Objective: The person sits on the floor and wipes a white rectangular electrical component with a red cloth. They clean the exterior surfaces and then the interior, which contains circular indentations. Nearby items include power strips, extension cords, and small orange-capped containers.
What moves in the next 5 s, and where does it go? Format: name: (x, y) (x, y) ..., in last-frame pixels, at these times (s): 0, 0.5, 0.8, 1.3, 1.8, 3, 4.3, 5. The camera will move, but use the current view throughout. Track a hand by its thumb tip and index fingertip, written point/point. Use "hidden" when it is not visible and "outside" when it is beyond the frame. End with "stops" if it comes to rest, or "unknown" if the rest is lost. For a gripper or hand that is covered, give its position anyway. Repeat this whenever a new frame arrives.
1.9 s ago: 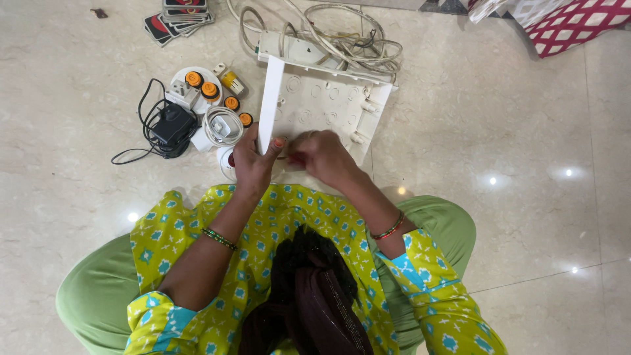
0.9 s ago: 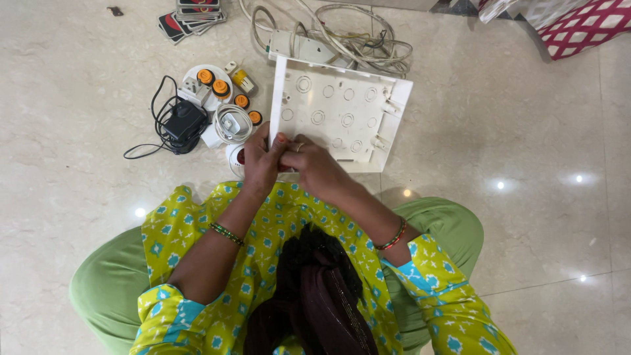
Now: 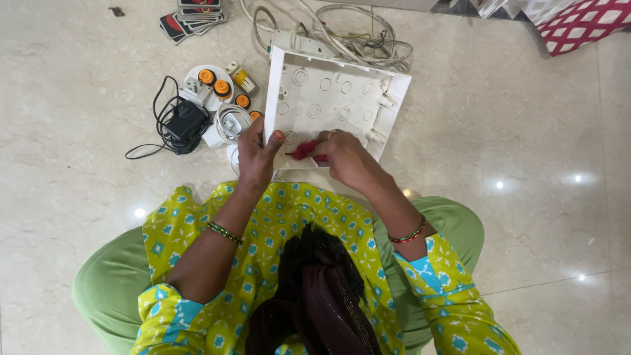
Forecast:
white plastic electrical box: (333, 110) (336, 109) (332, 107) (326, 108) (340, 117) (349, 128) (346, 127) (345, 120)
red cloth: (308, 151) (330, 149) (320, 157) (368, 110) (301, 95) (326, 90) (326, 80) (328, 80)
left hand: (282, 133)/(283, 127) (284, 133)/(284, 124) (280, 131)/(281, 125) (280, 126)/(279, 134) (291, 135)/(290, 135) (303, 141)/(303, 135) (303, 141)/(300, 133) (299, 138)/(298, 132)
right hand: (329, 164)/(300, 157) (344, 144)/(334, 144) (324, 150)/(316, 152) (361, 112)/(366, 117) (303, 142)/(297, 98) (310, 138)/(318, 92) (317, 115)/(311, 94) (341, 118)/(333, 87)

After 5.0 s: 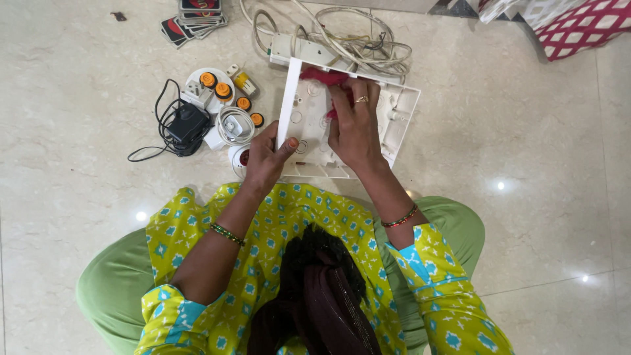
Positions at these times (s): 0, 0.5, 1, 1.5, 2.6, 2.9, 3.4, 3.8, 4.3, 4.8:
white plastic electrical box: (344, 121) (337, 113) (344, 116) (341, 115) (359, 129) (356, 132) (348, 129) (352, 131) (354, 124) (343, 114)
red cloth: (327, 81) (361, 82) (339, 93) (375, 83) (316, 100) (313, 106) (327, 105) (322, 99) (297, 132) (282, 164)
left hand: (299, 140)/(297, 133) (284, 130)/(288, 120) (297, 137)/(297, 126) (298, 136)/(297, 129) (306, 146)/(306, 133) (306, 149)/(306, 133) (293, 142)/(299, 136) (303, 147)/(303, 136) (288, 137)/(300, 132) (273, 132)/(289, 124)
right hand: (341, 119)/(332, 88) (369, 108)/(361, 83) (335, 107)/(339, 110) (370, 103)/(375, 81) (320, 118)/(311, 93) (318, 117)/(314, 78) (336, 122)/(327, 107) (330, 119)/(323, 87) (300, 134)/(292, 114) (295, 159)/(282, 154)

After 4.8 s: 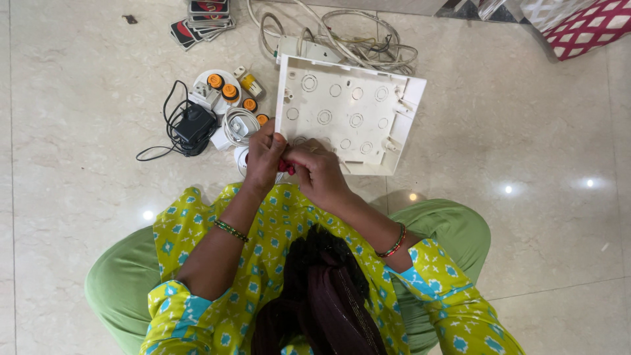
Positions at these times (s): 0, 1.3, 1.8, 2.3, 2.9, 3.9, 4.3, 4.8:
white plastic electrical box: (347, 117) (340, 115) (337, 112) (310, 99) (327, 105) (306, 92) (329, 103) (334, 107)
red cloth: (286, 166) (289, 156) (340, 122) (316, 137) (375, 106) (338, 138) (392, 100) (368, 98)
left hand: (278, 134)/(293, 127) (290, 139)/(288, 128) (283, 137)/(286, 122) (258, 126)/(262, 113) (274, 132)/(276, 120) (261, 124)/(257, 108) (289, 142)/(276, 124) (298, 149)/(283, 132)
right hand: (299, 161)/(286, 156) (309, 178)/(291, 162) (350, 120)/(339, 104) (307, 170)/(306, 145) (381, 117)/(367, 104) (349, 145)/(335, 139) (397, 115)/(388, 98) (368, 121)/(359, 112)

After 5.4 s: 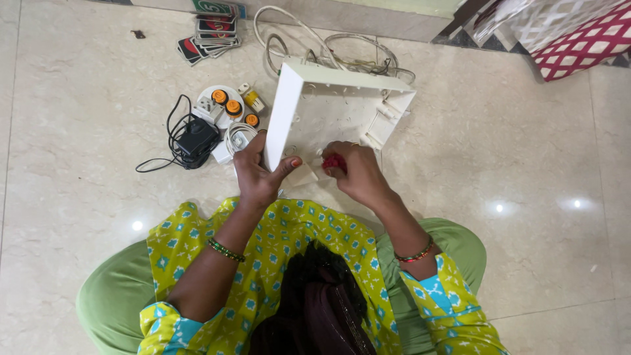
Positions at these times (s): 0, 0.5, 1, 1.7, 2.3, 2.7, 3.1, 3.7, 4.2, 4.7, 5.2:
white plastic electrical box: (333, 120) (332, 123) (342, 129) (344, 136) (350, 142) (336, 127) (335, 124) (317, 114) (340, 134) (355, 151) (347, 143)
red cloth: (333, 163) (347, 164) (353, 137) (305, 193) (306, 123) (295, 156) (290, 167) (338, 156) (380, 99) (317, 109) (298, 151)
left hand: (302, 159)/(285, 146) (301, 162)/(282, 140) (298, 161)/(290, 148) (299, 161)/(290, 151) (288, 160)/(296, 147) (276, 144)/(284, 136) (281, 147)/(283, 139) (270, 141)/(271, 132) (300, 156)/(295, 148) (308, 169)/(307, 155) (292, 159)/(298, 150)
right hand: (333, 168)/(326, 157) (344, 171)/(338, 166) (344, 137)/(345, 116) (312, 191)/(295, 190) (292, 174)/(293, 131) (282, 193)/(278, 160) (309, 188)/(278, 174) (359, 165)/(338, 157) (375, 135)/(377, 100) (317, 141)/(315, 111) (306, 165)/(299, 151)

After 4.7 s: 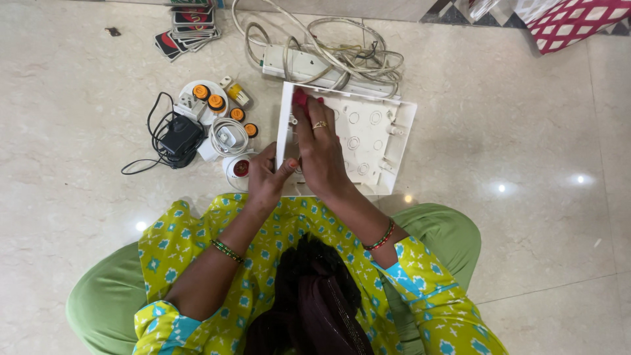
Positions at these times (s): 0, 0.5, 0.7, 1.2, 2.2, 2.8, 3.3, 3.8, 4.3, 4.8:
white plastic electrical box: (344, 141) (336, 134) (322, 122) (328, 125) (306, 111) (311, 115) (322, 120) (315, 115) (301, 114) (323, 129)
red cloth: (302, 100) (285, 144) (338, 120) (284, 144) (316, 153) (269, 183) (284, 181) (344, 158) (331, 153) (316, 147)
left hand: (297, 162)/(296, 147) (280, 153)/(286, 143) (264, 144)/(273, 131) (273, 146)/(280, 141) (271, 141)/(264, 134) (268, 140)/(269, 141) (276, 145)/(274, 148) (264, 140)/(268, 131) (259, 140)/(257, 130) (280, 151)/(277, 144)
right hand: (305, 133)/(299, 101) (295, 158)/(286, 144) (337, 123)/(327, 113) (288, 158)/(284, 138) (323, 153)/(315, 152) (273, 181)/(269, 179) (294, 175)/(283, 178) (354, 163)/(340, 157) (337, 173)/(314, 149) (329, 149)/(315, 147)

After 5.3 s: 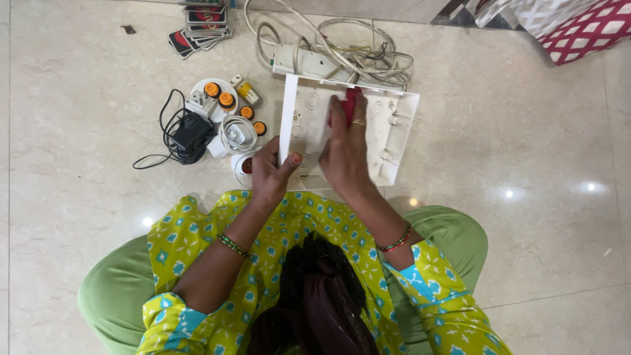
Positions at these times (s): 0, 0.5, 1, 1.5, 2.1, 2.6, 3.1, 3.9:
white plastic electrical box: (346, 133) (357, 146) (353, 141) (341, 123) (334, 117) (315, 109) (331, 122) (323, 118)
red cloth: (348, 105) (310, 124) (302, 138) (282, 169) (301, 163) (349, 157) (397, 95) (385, 105)
left hand: (300, 155)/(300, 147) (300, 159)/(305, 151) (289, 153)/(303, 146) (277, 142)/(286, 140) (285, 141)/(282, 130) (278, 136)/(265, 118) (287, 142)/(283, 130) (280, 142)/(274, 130)
right hand: (337, 142)/(335, 102) (328, 132)/(314, 99) (305, 148)/(308, 113) (302, 182)/(275, 170) (325, 175)/(307, 171) (354, 153)/(351, 155) (392, 99)/(392, 93) (390, 112)/(391, 103)

